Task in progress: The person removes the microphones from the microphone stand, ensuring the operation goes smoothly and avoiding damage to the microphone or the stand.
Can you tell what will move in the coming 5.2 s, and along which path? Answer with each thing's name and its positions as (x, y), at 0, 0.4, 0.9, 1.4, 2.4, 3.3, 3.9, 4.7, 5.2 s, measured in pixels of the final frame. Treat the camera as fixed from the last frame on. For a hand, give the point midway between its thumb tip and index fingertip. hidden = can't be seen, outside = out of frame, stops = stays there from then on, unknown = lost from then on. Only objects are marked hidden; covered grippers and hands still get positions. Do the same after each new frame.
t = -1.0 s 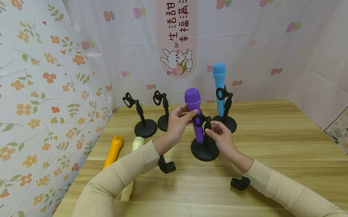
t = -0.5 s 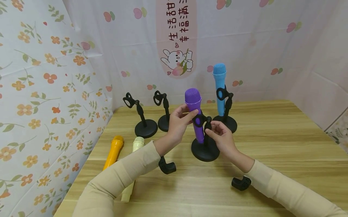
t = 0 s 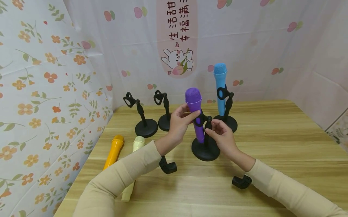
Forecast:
purple microphone: (197, 115) (197, 115) (197, 115) (197, 114) (196, 110) (193, 105) (189, 99) (187, 99) (185, 99)
left hand: (199, 107) (199, 107) (199, 107) (199, 106) (197, 101) (193, 94) (189, 89) (185, 89) (183, 90)

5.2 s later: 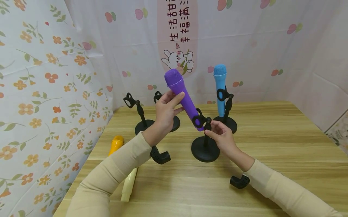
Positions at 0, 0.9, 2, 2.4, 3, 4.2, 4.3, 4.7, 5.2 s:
purple microphone: (185, 100) (182, 99) (179, 99) (176, 99) (173, 98) (163, 96) (163, 98) (164, 102) (167, 110)
left hand: (183, 91) (178, 91) (173, 90) (171, 90) (167, 89) (155, 87) (156, 88) (159, 92) (163, 98)

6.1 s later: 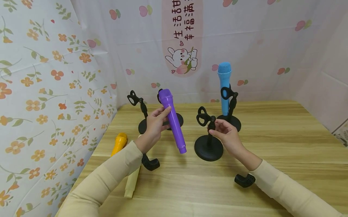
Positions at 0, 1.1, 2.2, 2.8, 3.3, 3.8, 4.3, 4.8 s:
purple microphone: (173, 120) (174, 136) (172, 147) (169, 152) (169, 156) (168, 158) (167, 159) (166, 160)
black microphone stand: (210, 139) (209, 132) (203, 119) (201, 113) (200, 111) (200, 109) (198, 108) (196, 109)
left hand: (171, 107) (174, 122) (173, 131) (171, 136) (172, 140) (171, 143) stops
right hand: (214, 127) (213, 120) (206, 106) (204, 100) (202, 98) (202, 96) (200, 96) (199, 96)

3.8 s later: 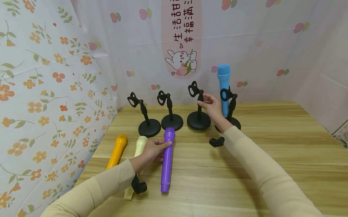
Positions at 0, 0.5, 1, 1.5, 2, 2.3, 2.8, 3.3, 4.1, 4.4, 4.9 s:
left hand: (171, 144) (170, 145) (169, 146) (168, 147) (168, 147) (167, 146) (167, 146) (167, 147) (166, 145) (165, 142) (167, 135)

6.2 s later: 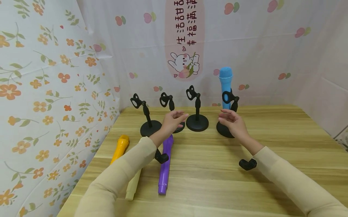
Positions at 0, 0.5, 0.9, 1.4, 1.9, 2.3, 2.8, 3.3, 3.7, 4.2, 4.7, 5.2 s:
left hand: (189, 113) (198, 108) (206, 104) (213, 97) (218, 92) (221, 89) (226, 86) stops
right hand: (222, 114) (231, 116) (238, 115) (241, 112) (241, 110) (239, 108) (238, 107) stops

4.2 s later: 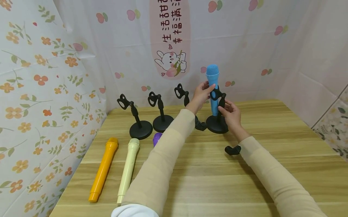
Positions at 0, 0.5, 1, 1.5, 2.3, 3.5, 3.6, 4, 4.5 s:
blue microphone: (214, 90) (213, 90) (213, 90) (213, 91) (209, 95) (205, 104) (205, 105) (203, 110) (201, 113)
black microphone stand: (220, 113) (219, 113) (220, 113) (220, 115) (217, 120) (214, 131) (213, 132) (212, 136) (211, 139)
left hand: (215, 82) (215, 82) (215, 82) (214, 83) (211, 88) (207, 96) (206, 97) (204, 102) (202, 106)
right hand: (223, 103) (223, 103) (223, 102) (223, 104) (220, 110) (216, 119) (216, 120) (215, 125) (215, 127)

